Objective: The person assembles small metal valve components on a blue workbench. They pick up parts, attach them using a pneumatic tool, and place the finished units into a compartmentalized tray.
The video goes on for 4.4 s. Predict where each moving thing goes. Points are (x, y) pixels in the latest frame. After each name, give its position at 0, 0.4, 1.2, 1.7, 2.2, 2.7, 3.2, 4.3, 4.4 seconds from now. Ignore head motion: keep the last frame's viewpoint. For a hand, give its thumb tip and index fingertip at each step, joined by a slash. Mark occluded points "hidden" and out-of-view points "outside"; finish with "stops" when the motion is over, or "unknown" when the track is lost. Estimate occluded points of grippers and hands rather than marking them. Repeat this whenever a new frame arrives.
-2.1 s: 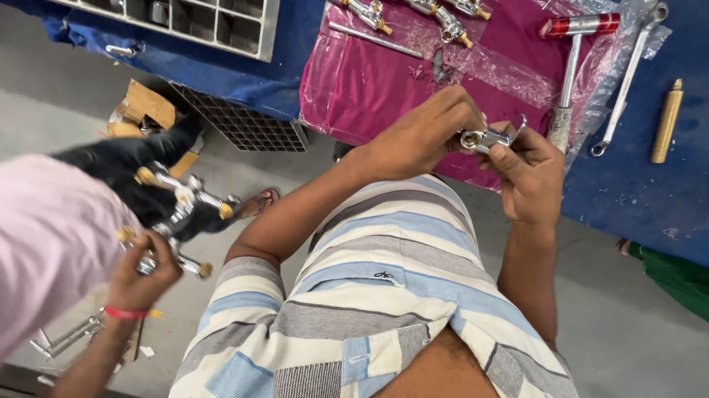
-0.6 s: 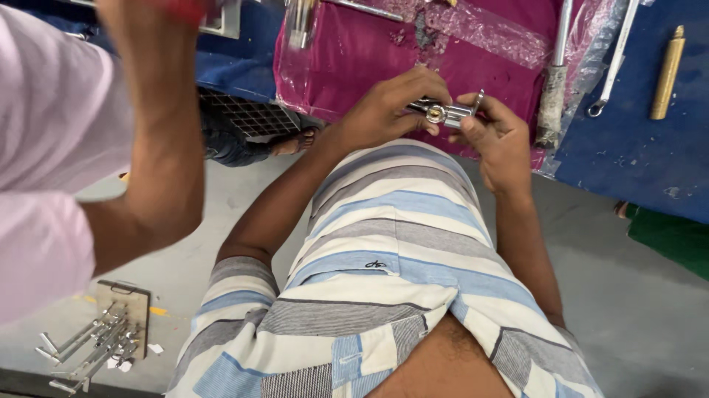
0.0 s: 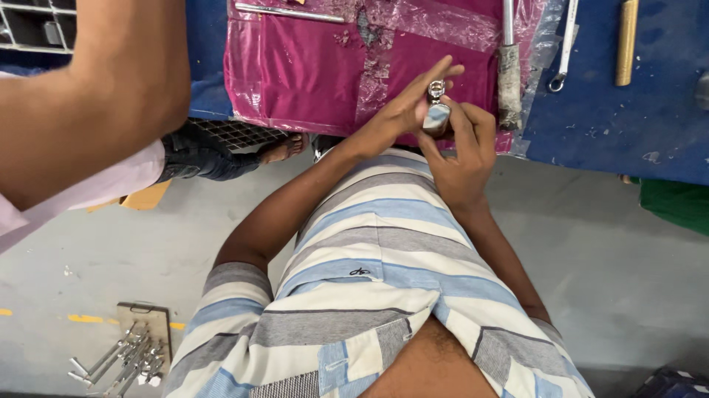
chrome valve with lever handle: (436, 108) (440, 76) (448, 41) (453, 39) (439, 65) (444, 68) (441, 70) (330, 44) (314, 39)
red-headed mallet: (508, 39) (508, 39) (481, 111) (469, 108) (490, 115) (476, 97) (522, 109) (521, 58) (521, 58)
left hand: (427, 118)/(445, 60) (450, 96)/(441, 38) (451, 67)/(448, 30) (454, 70)/(453, 27) (449, 92)/(438, 30) (451, 87)/(445, 26) (442, 91)/(440, 32) (335, 58)/(340, 30) (325, 50)/(333, 29)
right hand: (421, 131)/(446, 97) (451, 103)/(487, 60) (478, 144)/(470, 151) (472, 138)/(466, 152) (485, 145)/(474, 151) (473, 125)/(474, 139) (484, 123)/(485, 134) outside outside

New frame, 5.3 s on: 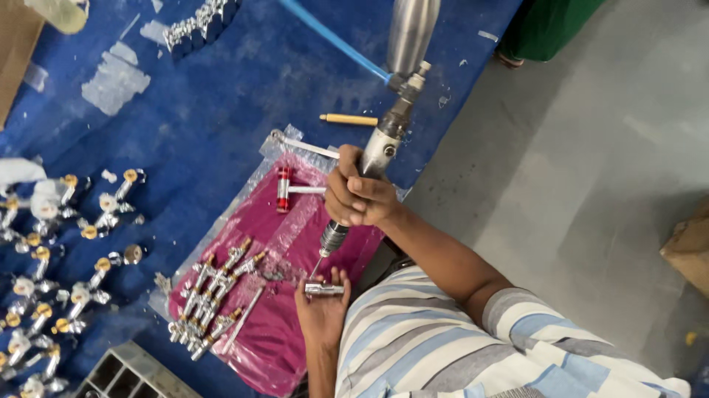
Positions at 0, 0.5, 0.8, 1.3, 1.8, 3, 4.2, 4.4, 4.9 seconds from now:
chrome valve with lever handle: (322, 289) (352, 258) (366, 243) (372, 241) (375, 244) (309, 302) (293, 151) (287, 12) hidden
pneumatic screwdriver: (371, 166) (388, 240) (365, 241) (356, 251) (353, 252) (296, 206) (188, 156) stops
left hand: (302, 282)/(319, 281) (333, 251)/(348, 251) (344, 234)/(360, 234) (350, 231)/(366, 232) (353, 233)/(369, 234) (298, 301)/(315, 289) (290, 168)/(267, 157) (288, 185)/(270, 173) (318, 296)/(310, 296)
right hand: (352, 183)/(351, 179) (357, 254)/(360, 244) (342, 250)/(348, 242) (337, 258)/(346, 247) (336, 254)/(343, 247) (283, 214)/(284, 222) (313, 146)/(304, 132) (306, 19)/(304, 18) unknown

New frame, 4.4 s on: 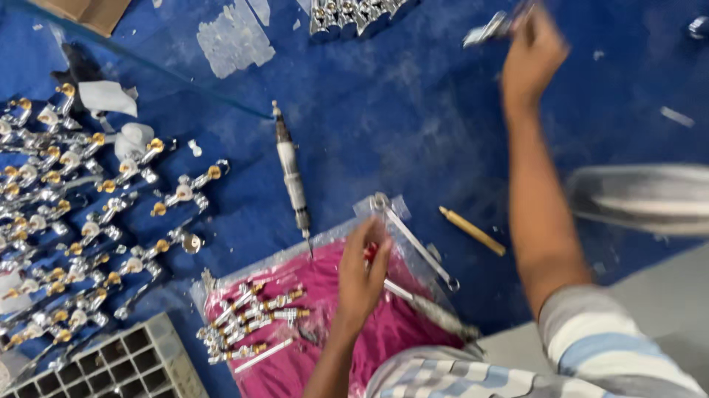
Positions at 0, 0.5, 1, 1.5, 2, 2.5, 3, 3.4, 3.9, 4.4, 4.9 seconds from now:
chrome valve body with brass stem: (281, 300) (281, 300) (281, 300) (281, 300) (281, 300) (281, 300) (281, 300) (290, 257) (284, 291) outside outside
chrome lever handle: hidden hidden hidden hidden hidden hidden (417, 312) (433, 319) (426, 315) (405, 347) (380, 375)
left hand: (383, 249)/(371, 225) (353, 329)/(345, 322) (374, 363)/(369, 354) (288, 392)/(283, 383) (137, 305)/(129, 308) (158, 321)/(155, 316) (313, 279)/(301, 262) (289, 250)/(275, 239) (290, 272)/(276, 257) (353, 368)/(344, 356) outside

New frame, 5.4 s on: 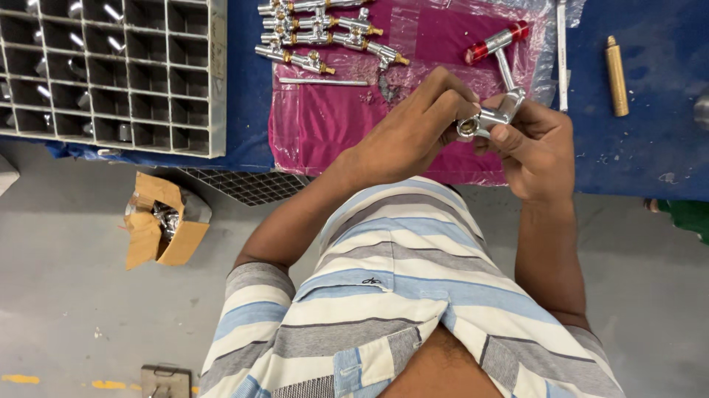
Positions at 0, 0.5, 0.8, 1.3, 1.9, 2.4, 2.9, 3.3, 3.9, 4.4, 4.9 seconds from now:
red-headed mallet: (506, 75) (506, 75) (506, 75) (511, 87) (542, 129) (518, 76) (497, 85) stops
pneumatic screwdriver: hidden hidden hidden hidden hidden hidden outside (504, 18) (574, 186) (533, 171) (525, 177)
chrome valve body with brass stem: (466, 126) (450, 94) (445, 86) (443, 92) (449, 95) (442, 82) (400, 22) (393, 123) (432, 164) (434, 165) (437, 170)
chrome lever handle: (498, 114) (454, 117) (449, 107) (447, 109) (452, 112) (451, 102) (410, 40) (385, 99) (435, 158) (440, 158) (444, 164)
left hand: (460, 132)/(467, 112) (441, 90)/(458, 94) (451, 118)/(460, 59) (449, 118)/(447, 68) (455, 119)/(442, 70) (455, 113)/(447, 77) (414, 52)/(401, 14) (385, 99)/(395, 106) (434, 133)/(444, 151) (438, 135)/(447, 151) (441, 140)/(452, 156)
right hand: (500, 126)/(489, 107) (434, 135)/(466, 103) (436, 126)/(459, 88) (501, 113)/(524, 95) (499, 151)/(495, 163) (513, 86)/(529, 80) outside outside (542, 174)/(537, 172) (480, 149)/(484, 151) (476, 149)/(479, 153)

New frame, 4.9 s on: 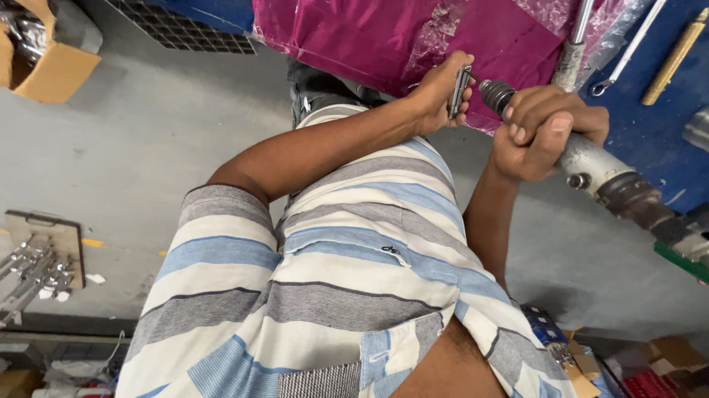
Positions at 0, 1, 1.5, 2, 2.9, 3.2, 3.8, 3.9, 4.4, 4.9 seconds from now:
pneumatic screwdriver: (585, 161) (591, 133) outside outside stops
chrome valve body with brass stem: (454, 96) (457, 93) (437, 43) (521, 70) hidden hidden hidden hidden hidden hidden
chrome lever handle: (460, 90) (463, 87) (459, 54) (540, 64) hidden hidden hidden hidden hidden hidden
chrome valve body with brass stem: outside outside outside outside outside outside outside outside outside (30, 136)
left hand: (470, 58)/(472, 82) (471, 54)/(472, 82) (433, 52)/(447, 15) (504, 66)/(538, 60) (401, 56)/(402, 37) (424, 64)/(426, 50) (413, 13)/outside outside outside (196, 53)/(182, 33)
right hand: (563, 116)/(555, 118) (577, 85)/(578, 99) outside (557, 50)/(533, 29) unknown

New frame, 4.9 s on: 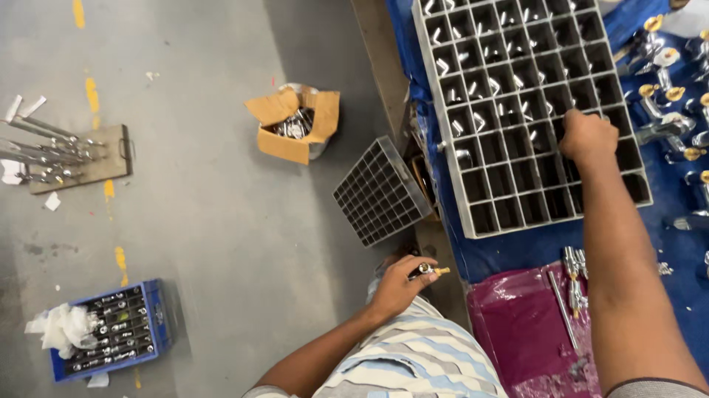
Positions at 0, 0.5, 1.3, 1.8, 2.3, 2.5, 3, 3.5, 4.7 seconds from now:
chrome valve body with brass stem: (427, 270) (471, 297) outside outside outside outside outside outside (538, 391)
left hand: (436, 277)/(435, 264) (481, 306)/(484, 293) outside outside outside outside outside outside outside
right hand: (561, 136)/(565, 124) (697, 281)/(687, 262) outside outside outside outside outside outside unknown

